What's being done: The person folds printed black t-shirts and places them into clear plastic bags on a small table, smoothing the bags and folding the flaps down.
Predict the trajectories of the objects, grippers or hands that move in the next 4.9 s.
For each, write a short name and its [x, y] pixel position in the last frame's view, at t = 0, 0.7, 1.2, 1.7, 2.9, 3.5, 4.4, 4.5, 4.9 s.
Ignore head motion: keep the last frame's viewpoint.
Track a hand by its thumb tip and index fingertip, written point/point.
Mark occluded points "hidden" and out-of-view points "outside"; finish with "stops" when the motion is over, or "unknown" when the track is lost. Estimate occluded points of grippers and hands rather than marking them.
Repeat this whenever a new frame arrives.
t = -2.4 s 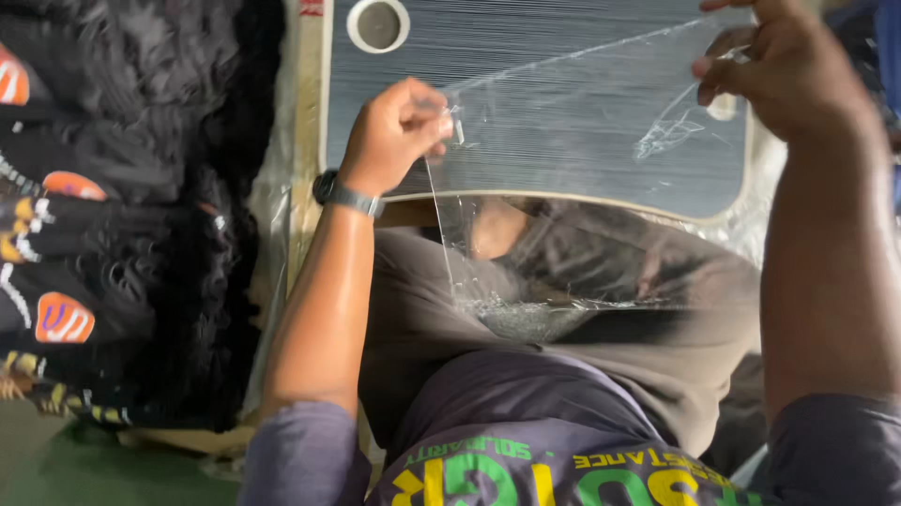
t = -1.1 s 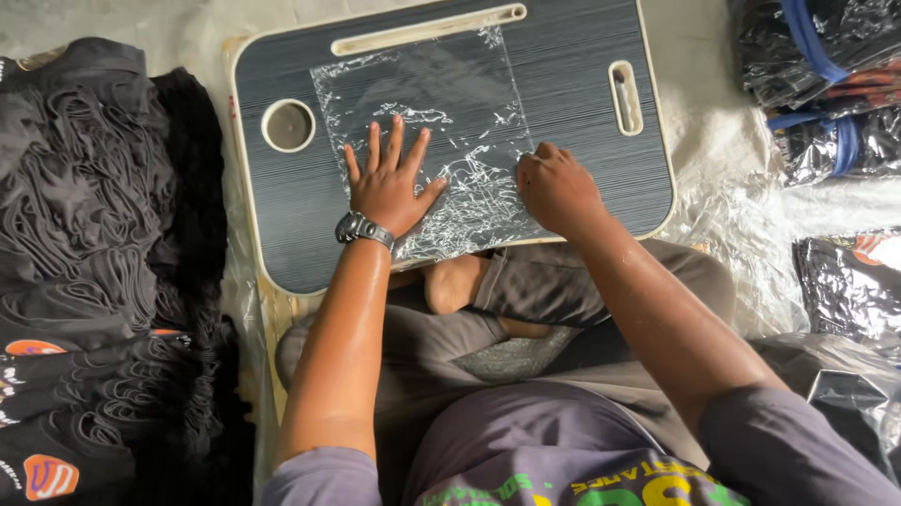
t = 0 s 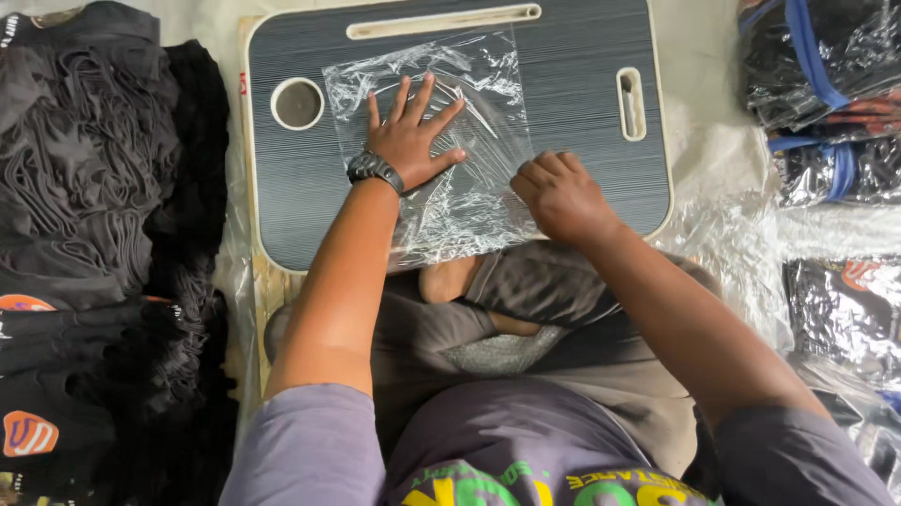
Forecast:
clear plastic bag: [434, 148] [449, 149] [422, 144] [414, 138] [421, 150] [419, 143] [435, 147] [432, 145] [437, 139]
left hand: [467, 159]/[462, 108] [467, 150]/[447, 120] [438, 232]/[428, 182] [451, 227]/[430, 174] [431, 206]/[426, 171] [441, 189]/[433, 155] [408, 190]/[394, 153] [402, 201]/[386, 155] [402, 198]/[390, 161]
right hand: [529, 198]/[523, 196] [546, 298]/[548, 260] [543, 242]/[552, 204] [492, 231]/[474, 188] [513, 238]/[500, 188] [521, 193]/[521, 195] [525, 227]/[531, 214] [526, 226]/[532, 215] [529, 220]/[532, 209]

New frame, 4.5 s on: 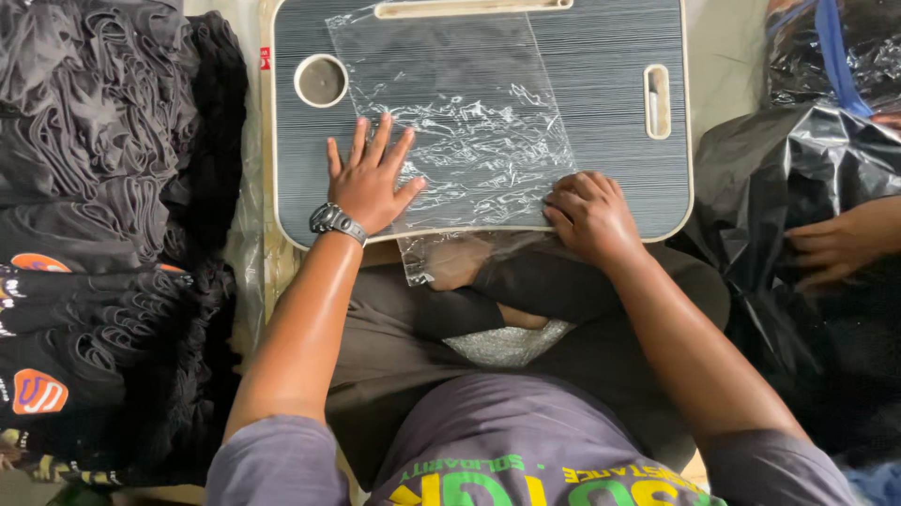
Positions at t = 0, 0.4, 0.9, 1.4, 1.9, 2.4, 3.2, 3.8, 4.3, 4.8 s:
clear plastic bag: [458, 134] [462, 129] [458, 123] [459, 123] [444, 117] stops
printed black t-shirt: [77, 379] [77, 379] [77, 379] [77, 379] [77, 379] [35, 373] [31, 378] [163, 287] [545, 190] [552, 227]
left hand: [425, 188]/[411, 141] [425, 185]/[414, 147] [433, 249]/[415, 198] [428, 246]/[419, 198] [169, 366]/[154, 355] [60, 401]/[62, 399] outside [45, 297]/[32, 270] [532, 264]/[524, 181] [384, 243]/[444, 198]
right hand: [546, 220]/[553, 210] [548, 215]/[553, 204] [551, 221]/[553, 202] [548, 218]/[549, 203] [333, 250]/[325, 238] [125, 425]/[47, 393] [107, 374]/[97, 368] [296, 338]/[258, 329] [541, 326]/[561, 235] [687, 237]/[728, 194]

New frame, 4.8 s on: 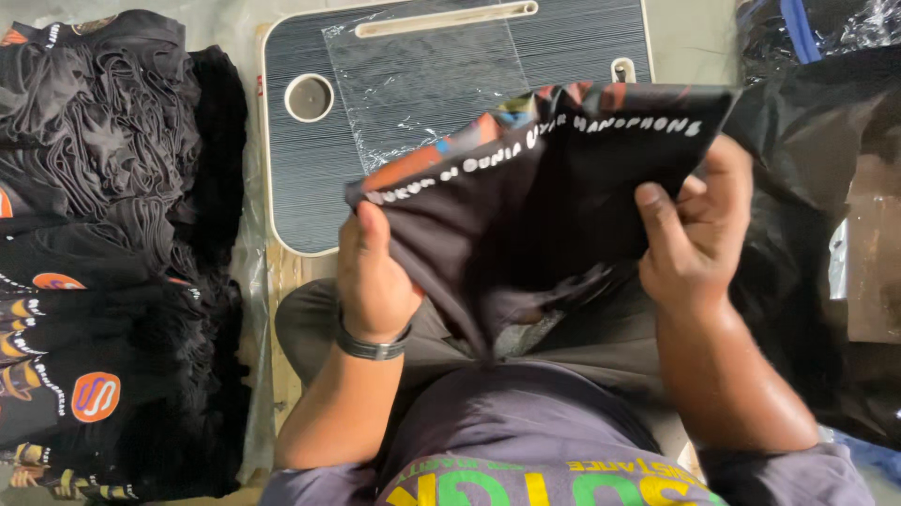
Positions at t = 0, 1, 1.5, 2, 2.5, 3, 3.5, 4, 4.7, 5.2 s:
clear plastic bag: [429, 77] [429, 77] [429, 77] [429, 77] [437, 101] [421, 114] [412, 115] [426, 119] [496, 115] [501, 82]
printed black t-shirt: [528, 197] [540, 193] [541, 248] [585, 218] [665, 207] [537, 245] [520, 237] [505, 238] [490, 162] [515, 80]
left hand: [366, 210]/[420, 171] [531, 259]/[506, 150] [504, 260]/[504, 256] [574, 183]/[575, 182] [395, 193]/[403, 174] [436, 205]/[427, 199] [423, 205]/[426, 177] [425, 208]/[425, 177] [425, 228]/[408, 137] [435, 248]/[432, 162]
right hand: [652, 193]/[686, 150] [586, 243]/[588, 261] [581, 246]/[570, 233] [585, 265]/[617, 259] [679, 210]/[675, 170] [544, 247]/[538, 239] [523, 236]/[515, 221] [496, 234]/[494, 207] [467, 231]/[479, 179] [486, 127]/[488, 84]

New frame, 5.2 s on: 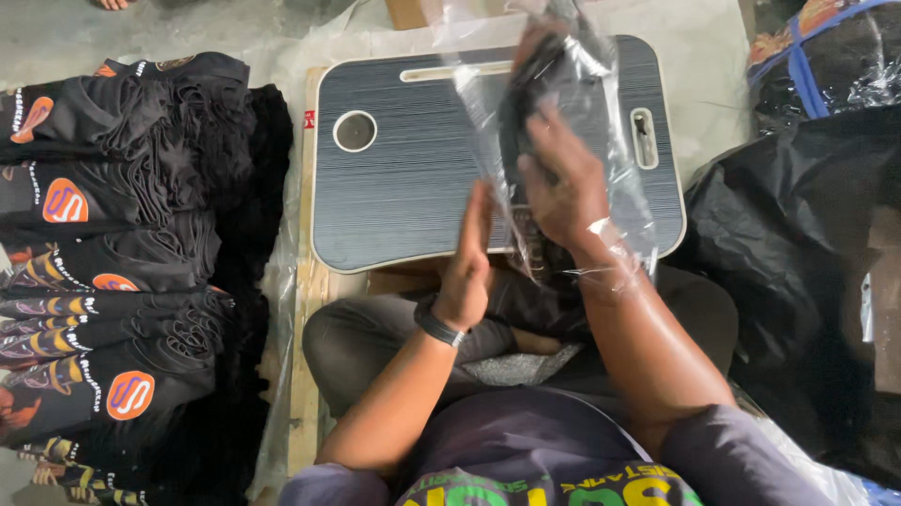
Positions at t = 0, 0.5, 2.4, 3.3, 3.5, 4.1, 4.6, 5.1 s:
clear plastic bag: [542, 126] [496, 172] [481, 161] [484, 142] stops
printed black t-shirt: [552, 126] [502, 198] [479, 189] [492, 165] [496, 167] [495, 172] stops
left hand: [479, 266]/[477, 192] [454, 217]/[491, 215] [415, 119]/[411, 144] [411, 182]/[400, 177] [459, 298]/[463, 288] [480, 294]/[481, 275] [508, 274]/[507, 268] [501, 271]/[505, 267]
right hand: [526, 165]/[532, 127] [482, 211]/[474, 172] [518, 225]/[492, 211] [543, 267]/[552, 220] [507, 290]/[522, 240] [510, 291]/[494, 230] [512, 269]/[491, 243] [515, 265]/[500, 240]

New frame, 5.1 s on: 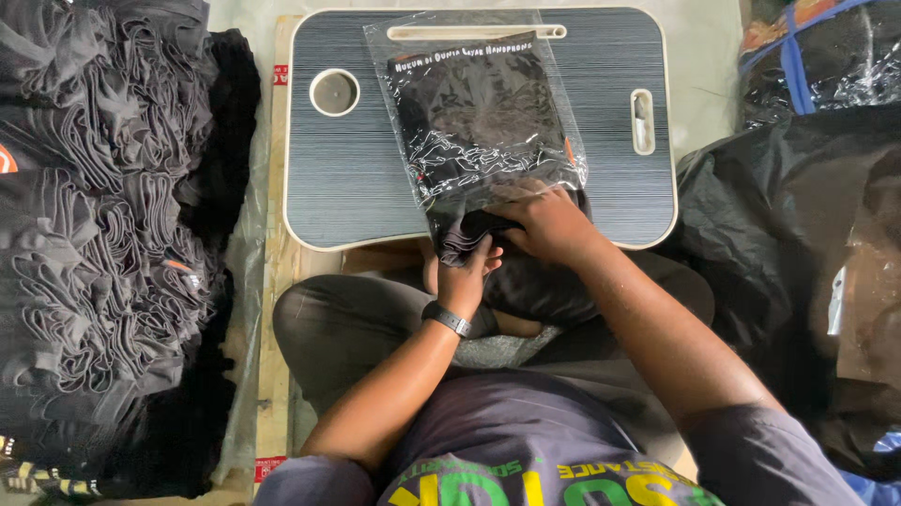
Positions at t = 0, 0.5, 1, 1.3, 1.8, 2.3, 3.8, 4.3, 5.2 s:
clear plastic bag: [476, 115] [473, 117] [474, 116] [473, 115] [474, 121] [473, 123] [475, 120] [482, 123] [490, 132]
printed black t-shirt: [484, 143] [481, 145] [481, 144] [474, 146] [478, 146] [466, 106] [473, 108] [481, 108] [488, 114]
left hand: [488, 249]/[492, 245] [495, 257]/[496, 251] [492, 256]/[493, 249] [467, 262]/[473, 257] [484, 257]/[494, 248] [480, 262]/[491, 255] [488, 228]/[495, 210] [479, 246]/[491, 232] [458, 215]/[453, 205]
right hand: [505, 243]/[489, 216] [503, 251]/[492, 223] [500, 242]/[496, 225] [494, 243]/[495, 209] [483, 249]/[469, 186] [481, 189]/[458, 129] [555, 250]/[559, 227] [584, 253]/[589, 242] [584, 236]/[592, 229]

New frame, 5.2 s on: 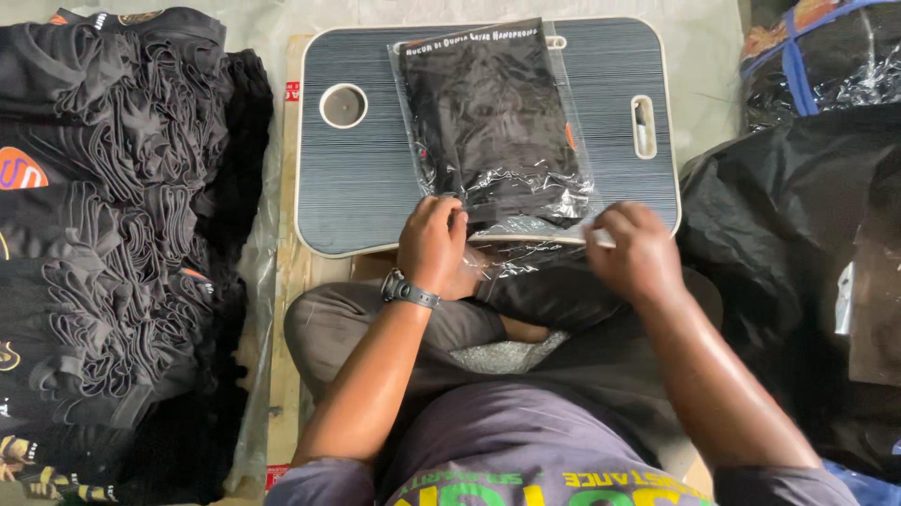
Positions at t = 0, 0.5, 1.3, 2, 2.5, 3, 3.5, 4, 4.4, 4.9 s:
printed black t-shirt: [490, 124] [492, 123] [486, 122] [499, 136] stops
left hand: [463, 221]/[458, 212] [456, 230]/[455, 217] [453, 234]/[460, 216] [450, 258]/[460, 232] [435, 281]/[446, 267] [426, 256]/[429, 258] [424, 236]/[422, 238] [430, 234]/[430, 232] [430, 233]/[435, 226] [441, 228]/[430, 198]
right hand: [587, 239]/[594, 233] [465, 232]/[460, 216] [458, 255]/[443, 202] [525, 281]/[526, 232] [602, 275]/[582, 247] [592, 253]/[593, 247] [586, 227]/[596, 227] [579, 226]/[572, 206] [495, 272]/[494, 209] [505, 255]/[492, 212]

